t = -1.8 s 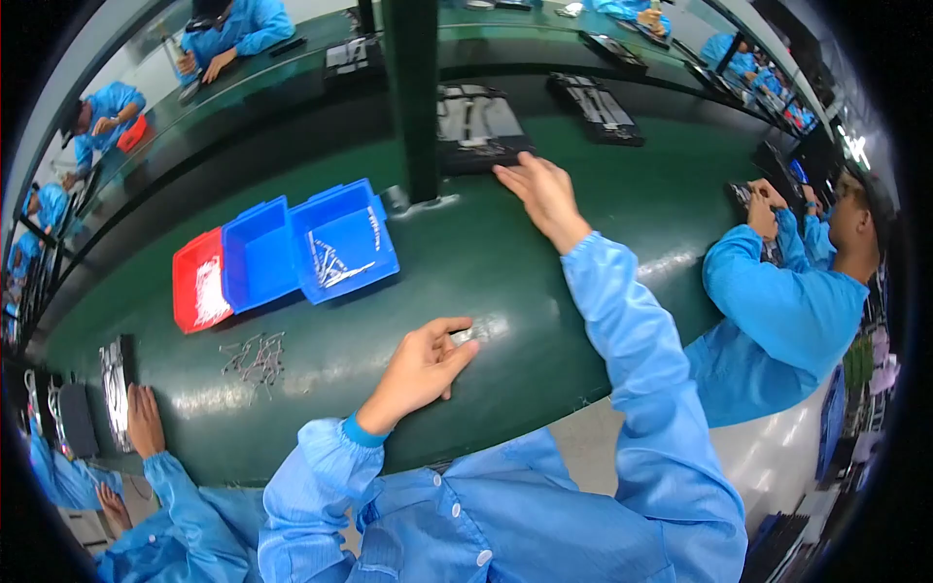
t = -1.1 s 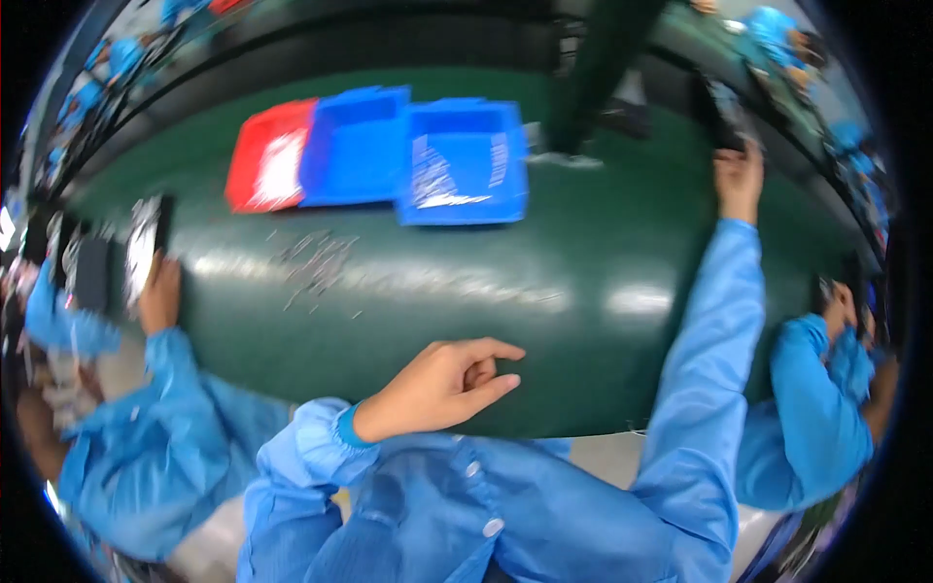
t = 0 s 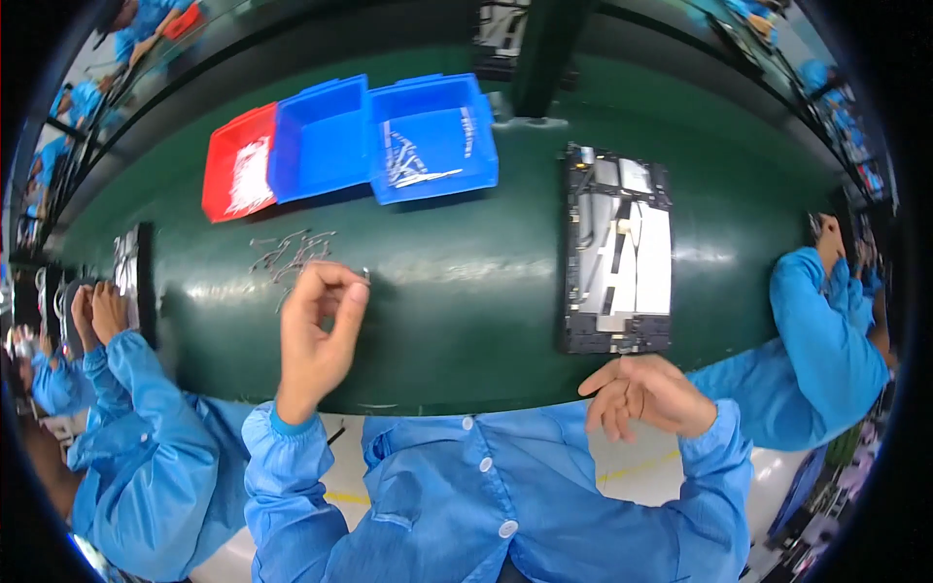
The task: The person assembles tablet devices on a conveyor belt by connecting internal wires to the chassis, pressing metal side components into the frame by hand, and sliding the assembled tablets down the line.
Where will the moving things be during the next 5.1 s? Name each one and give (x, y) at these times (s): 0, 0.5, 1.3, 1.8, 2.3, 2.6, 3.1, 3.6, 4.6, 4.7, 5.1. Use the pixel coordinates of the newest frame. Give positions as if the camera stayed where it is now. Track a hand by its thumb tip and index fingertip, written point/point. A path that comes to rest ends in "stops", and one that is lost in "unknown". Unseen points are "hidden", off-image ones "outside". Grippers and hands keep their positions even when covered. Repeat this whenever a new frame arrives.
open black tablet chassis: (618, 251) (577, 286) (543, 332) stops
thin wire with small connector: (363, 275) (549, 262) (493, 295) (512, 290) (489, 297) (501, 294) (519, 300) (495, 280) stops
left hand: (363, 288)/(358, 287) (541, 270)/(539, 269) (481, 303)/(474, 297) (463, 293)/(456, 291) (475, 301)/(468, 296) (488, 305)/(491, 283) (483, 297)/(486, 286) (464, 287)/(459, 260) (474, 278)/(468, 278) stops
right hand: (632, 333)/(596, 371) (614, 197)/(616, 180) (513, 309)/(514, 295) (528, 298)/(532, 288) (505, 311)/(504, 292) (512, 303)/(511, 291) (514, 308)/(516, 295) (515, 294)/(521, 288) (504, 290)/(511, 284) stops

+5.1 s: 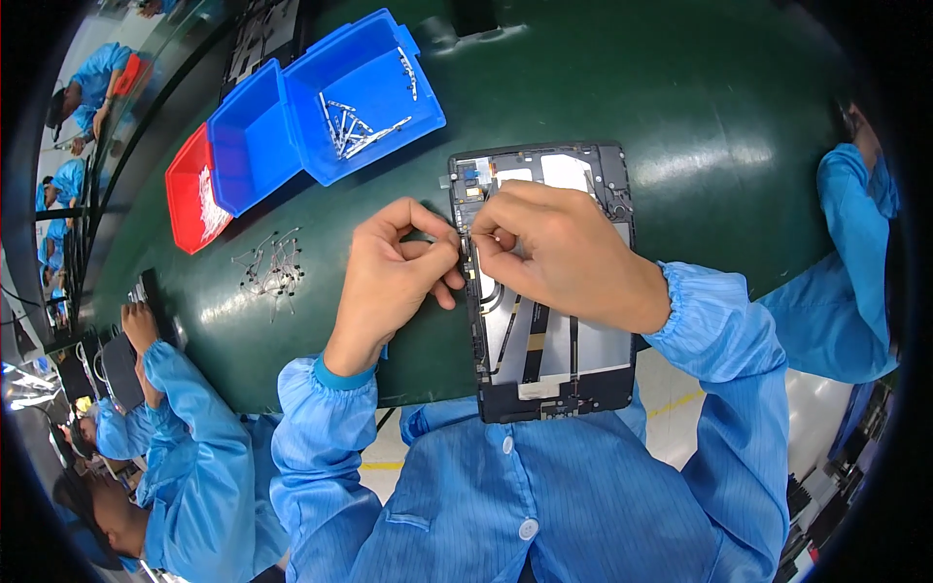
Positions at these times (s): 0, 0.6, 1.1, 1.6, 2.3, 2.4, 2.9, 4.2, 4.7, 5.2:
open black tablet chassis: (547, 281) (547, 281) (547, 281) (547, 281) (547, 281) (547, 281) (547, 281) (559, 288) (533, 125) (457, 59)
thin wire with small connector: (466, 240) (476, 231) (488, 210) (471, 218) (471, 218) (471, 218) (471, 218) (471, 218) (471, 218) hidden
small silver metal strip: hidden hidden hidden hidden (401, 179) (409, 172) (416, 174) (598, 240) (748, 151) (508, 182)
left hand: (456, 242)/(446, 237) (469, 225)/(452, 223) (482, 233)/(469, 227) (434, 201)/(426, 204) (384, 185)/(393, 181) (398, 183)/(405, 182) (403, 186)/(411, 182) (493, 321)/(464, 254) (561, 210)/(549, 189) (518, 161)/(495, 132)
right hand: (492, 250)/(495, 239) (509, 240)/(517, 229) (385, 120)/(385, 105) (381, 116)/(383, 107) (428, 191)/(424, 169) (420, 178)/(426, 161) (425, 172)/(430, 167) (604, 239)/(612, 239) (768, 144)/(747, 150) (534, 167)/(533, 159)

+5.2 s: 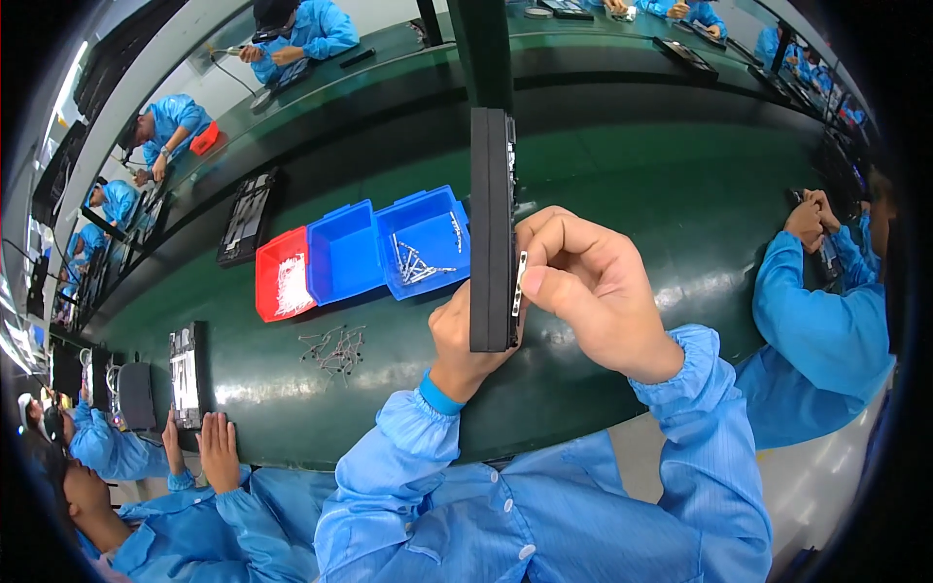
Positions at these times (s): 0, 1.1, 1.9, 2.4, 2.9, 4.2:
open black tablet chassis: (494, 230) (501, 236) (508, 241) (505, 235) (503, 235) (576, 127)
left hand: (524, 293)/(512, 275) (523, 302)/(511, 273) (520, 303)/(503, 257) (515, 303)/(511, 271) (527, 309)/(512, 276) (400, 371)/(397, 364)
right hand: (527, 279)/(527, 277) (535, 289)/(535, 290) (540, 269)/(539, 263) (537, 286)/(535, 232) (536, 316)/(542, 247) (614, 143)/(608, 146)

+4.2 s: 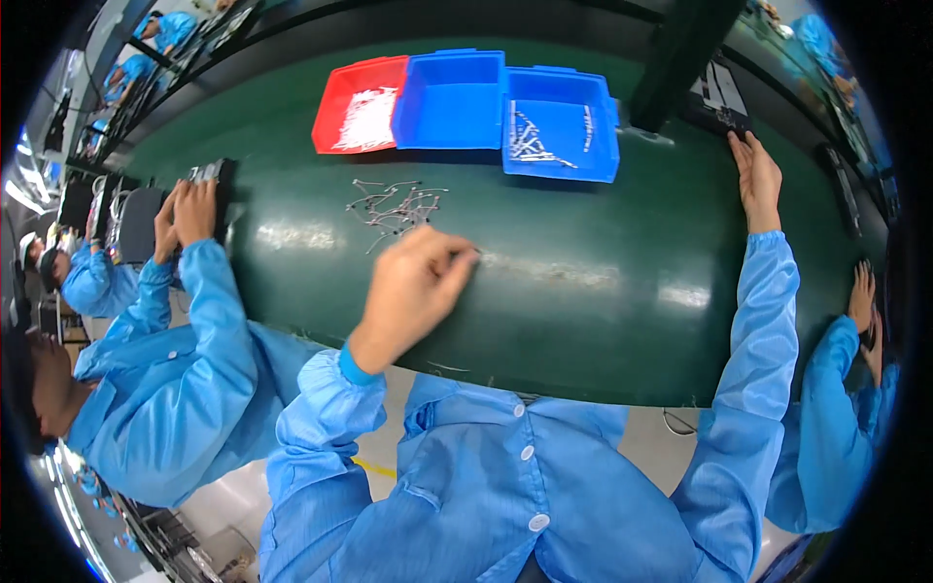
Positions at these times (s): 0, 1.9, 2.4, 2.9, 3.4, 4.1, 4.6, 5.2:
open black tablet chassis: (717, 96) (656, 52) stops
open black tablet chassis: (843, 189) (843, 189) (843, 189) (843, 189) (825, 170) (801, 133) (772, 170) (678, 297)
thin wire with small connector: (478, 254) (604, 245) (599, 243) (603, 274) (608, 284) (617, 286) (621, 282) (670, 266)
left hand: (470, 258)/(469, 248) (584, 247)/(590, 232) (570, 238)/(575, 232) (582, 268)/(585, 261) (587, 281)/(589, 273) (594, 284)/(598, 276) (602, 273)/(601, 270) (656, 272)/(654, 264)
right hand: (751, 134)/(742, 132) (608, 255)/(615, 249) (624, 255)/(631, 252) (808, 211)/(805, 210) (839, 208)/(850, 230) (826, 168)/(826, 183) (767, 212)/(741, 229) (745, 301)/(748, 283)

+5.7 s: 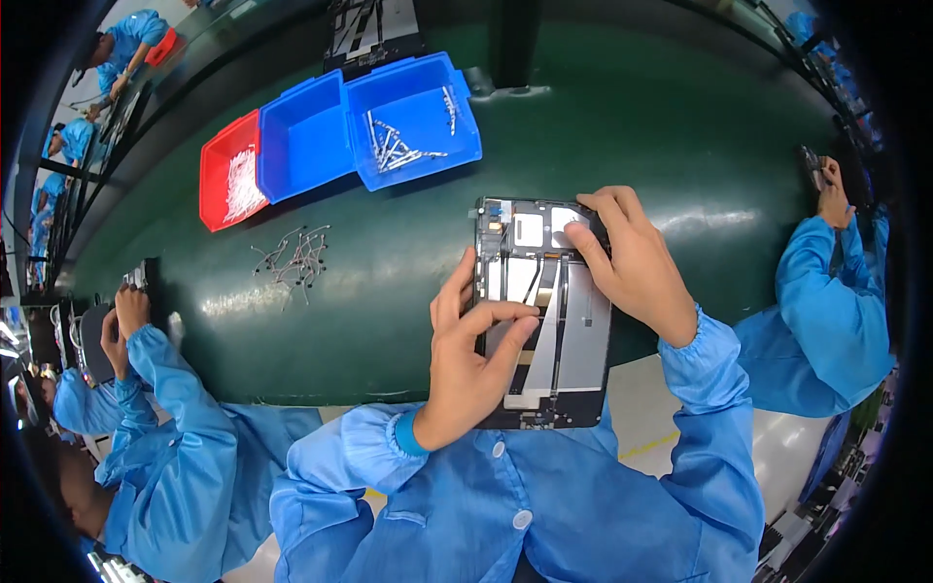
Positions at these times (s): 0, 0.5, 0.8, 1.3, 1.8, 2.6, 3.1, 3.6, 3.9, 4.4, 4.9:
thin wire with small connector: (544, 310) (481, 286) (488, 286) (472, 272) (473, 272) (482, 269) (496, 262) (488, 255) (488, 255) (488, 255) hidden
small silver metal strip: hidden hidden hidden hidden hidden hidden hidden hidden (414, 146) (419, 160) (420, 192)
left hand: (529, 319)/(527, 304) (470, 298)/(468, 285) (461, 296)/(460, 277) (457, 273)/(454, 273) (459, 275)/(453, 276) (461, 276)/(453, 272) (480, 276)/(469, 268) (461, 252)/(453, 247) (427, 220)/(420, 220) (404, 207)/(393, 187) (420, 213)/(427, 210)
right hand: (579, 224)/(589, 199) (497, 316)/(496, 284) (500, 302)/(503, 284) (492, 286)/(499, 275) (494, 285)/(494, 273) (502, 281)/(512, 273) (447, 163)/(454, 154) (429, 148)/(433, 141) (424, 144)/(428, 138) (437, 156)/(438, 148) (430, 213)/(431, 202)

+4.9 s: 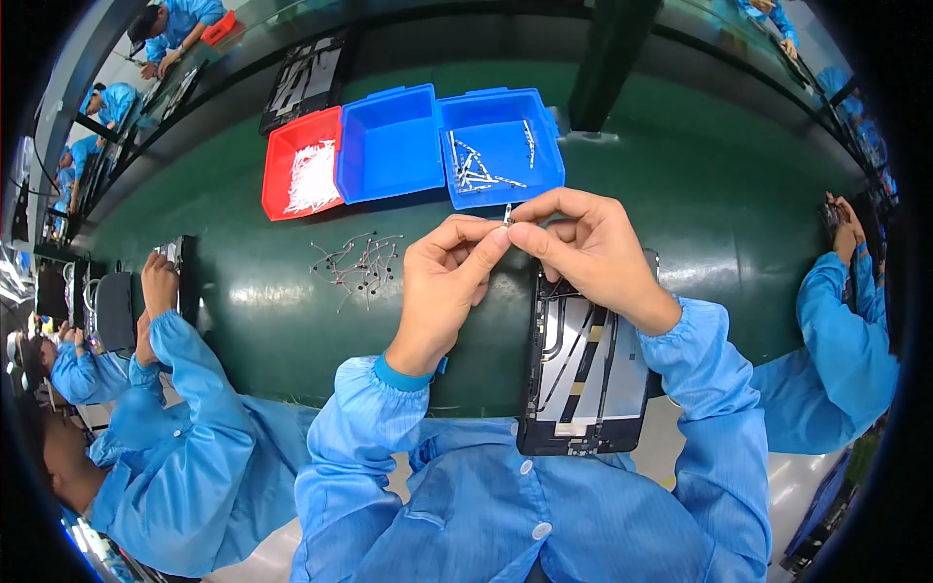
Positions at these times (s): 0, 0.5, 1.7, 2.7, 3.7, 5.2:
open black tablet chassis: (588, 353) (588, 353) (586, 347) (597, 167) (604, 173) (614, 166)
small silver metal strip: (507, 216) (512, 238) (624, 297) (697, 237) (688, 249) (694, 237)
left hand: (504, 235)/(509, 234) (500, 236)/(500, 227) (528, 362)/(512, 309) (608, 245)/(610, 208) (608, 251)/(611, 199) (605, 245)/(609, 187)
right hand: (518, 237)/(515, 227) (526, 246)/(530, 242) (627, 298)/(630, 297) (708, 230)/(704, 232) (697, 249)/(700, 252) (703, 245)/(712, 198)

